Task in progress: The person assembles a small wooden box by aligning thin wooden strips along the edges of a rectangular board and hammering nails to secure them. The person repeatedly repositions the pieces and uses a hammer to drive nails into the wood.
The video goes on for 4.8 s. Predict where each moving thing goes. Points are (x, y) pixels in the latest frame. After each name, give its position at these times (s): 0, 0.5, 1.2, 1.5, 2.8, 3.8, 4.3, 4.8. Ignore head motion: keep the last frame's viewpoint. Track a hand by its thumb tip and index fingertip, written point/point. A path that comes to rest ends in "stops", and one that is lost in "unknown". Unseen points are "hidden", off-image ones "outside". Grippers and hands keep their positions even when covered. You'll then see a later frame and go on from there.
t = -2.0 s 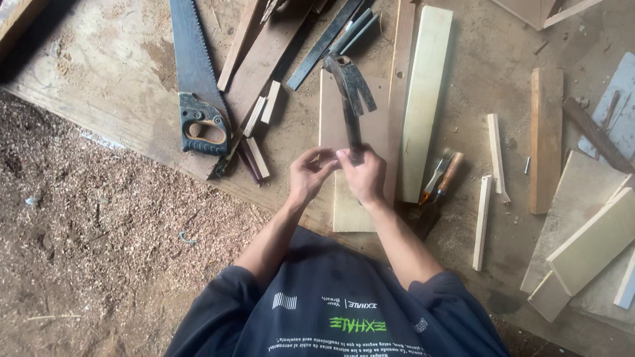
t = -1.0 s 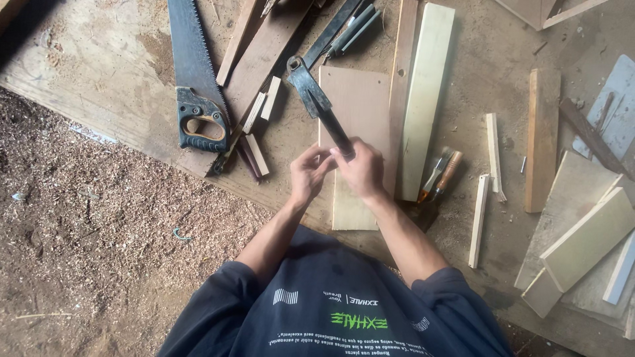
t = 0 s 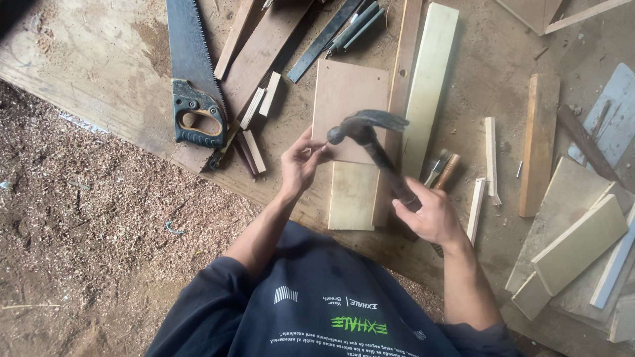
claw hammer with black handle: (380, 159) (372, 165) (372, 162) (378, 161) (365, 164) (380, 163) (360, 170) (362, 169)
rectangular brown board (box panel): (350, 111) (351, 113) (353, 108) (356, 108) (356, 101) (358, 99) (358, 104) (353, 97)
left hand: (324, 150)/(325, 146) (323, 151)/(325, 147) (323, 148)/(322, 146) (323, 148)/(322, 146) (322, 144)/(324, 131) (322, 145)/(320, 120) (324, 143)/(324, 122) (323, 137)/(319, 121)
right hand: (395, 201)/(396, 178) (395, 202)/(391, 174) (393, 201)/(393, 174) (388, 202)/(391, 178) (380, 204)/(385, 181) (383, 203)/(390, 184) (375, 204)/(379, 185) (374, 203)/(384, 183)

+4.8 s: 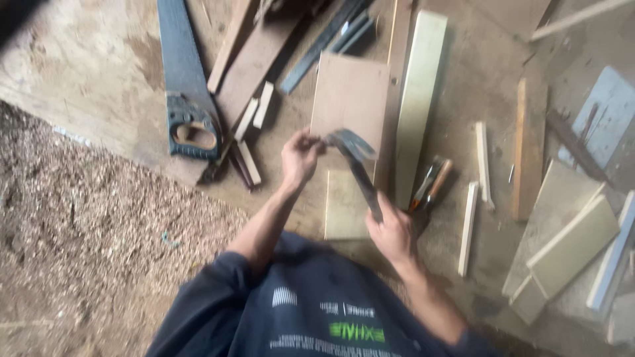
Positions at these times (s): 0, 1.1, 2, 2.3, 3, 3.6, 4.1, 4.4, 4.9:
claw hammer with black handle: (360, 174) (379, 161) (383, 166) (370, 169) (400, 163) (397, 172) (398, 169) (413, 161) (388, 127)
rectangular brown board (box panel): (350, 104) (361, 108) (362, 106) (359, 110) (347, 110) (343, 121) stops
short pale wooden strip: (249, 163) (249, 163) (249, 163) (249, 163) (249, 163) (249, 163) (257, 158) (262, 156) (279, 137)
left hand: (321, 143)/(316, 128) (328, 146)/(327, 142) (328, 145)/(331, 139) (325, 147)/(328, 130) (313, 148)/(305, 138) (272, 161)/(260, 155) (269, 147)/(245, 139) (265, 150)/(242, 146) (271, 146)/(263, 139)
right hand: (372, 207)/(382, 187) (384, 204)/(392, 184) (383, 207)/(393, 190) (381, 206)/(390, 183) (395, 203)/(407, 187) (392, 207)/(400, 193) (391, 207)/(398, 198) (389, 182)/(392, 185) (366, 148)/(383, 137)

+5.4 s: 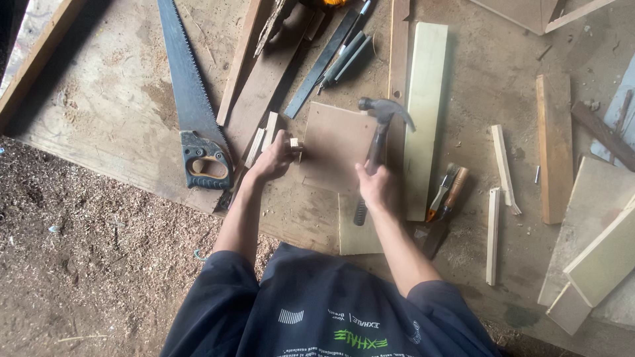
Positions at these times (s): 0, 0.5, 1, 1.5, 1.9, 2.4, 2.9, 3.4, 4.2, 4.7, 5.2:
claw hammer with black handle: (378, 144) (417, 128) (406, 135) (403, 138) (403, 136) (416, 137) (342, 156) (323, 158) (355, 197) (347, 196) (357, 184)
rectangular brown board (box panel): (339, 147) (351, 130) (345, 142) (346, 143) (345, 142) (339, 140) (336, 138) stops
short pale wooden strip: (294, 145) (292, 164) hidden hidden hidden hidden hidden hidden hidden hidden hidden
left hand: (295, 153)/(288, 136) (299, 163)/(296, 152) (323, 178)/(324, 179) (322, 185)/(321, 176) (317, 189)/(306, 163) (317, 177)/(315, 173) stops
right hand: (358, 165)/(366, 168) (385, 149)/(396, 149) (373, 159)/(386, 158) (374, 157)/(386, 156) (374, 156)/(387, 155) (386, 163)/(388, 166) (340, 187)/(349, 179) (330, 183)/(335, 173) (359, 209)/(363, 196) (357, 214)/(360, 201) (361, 207)/(368, 201)

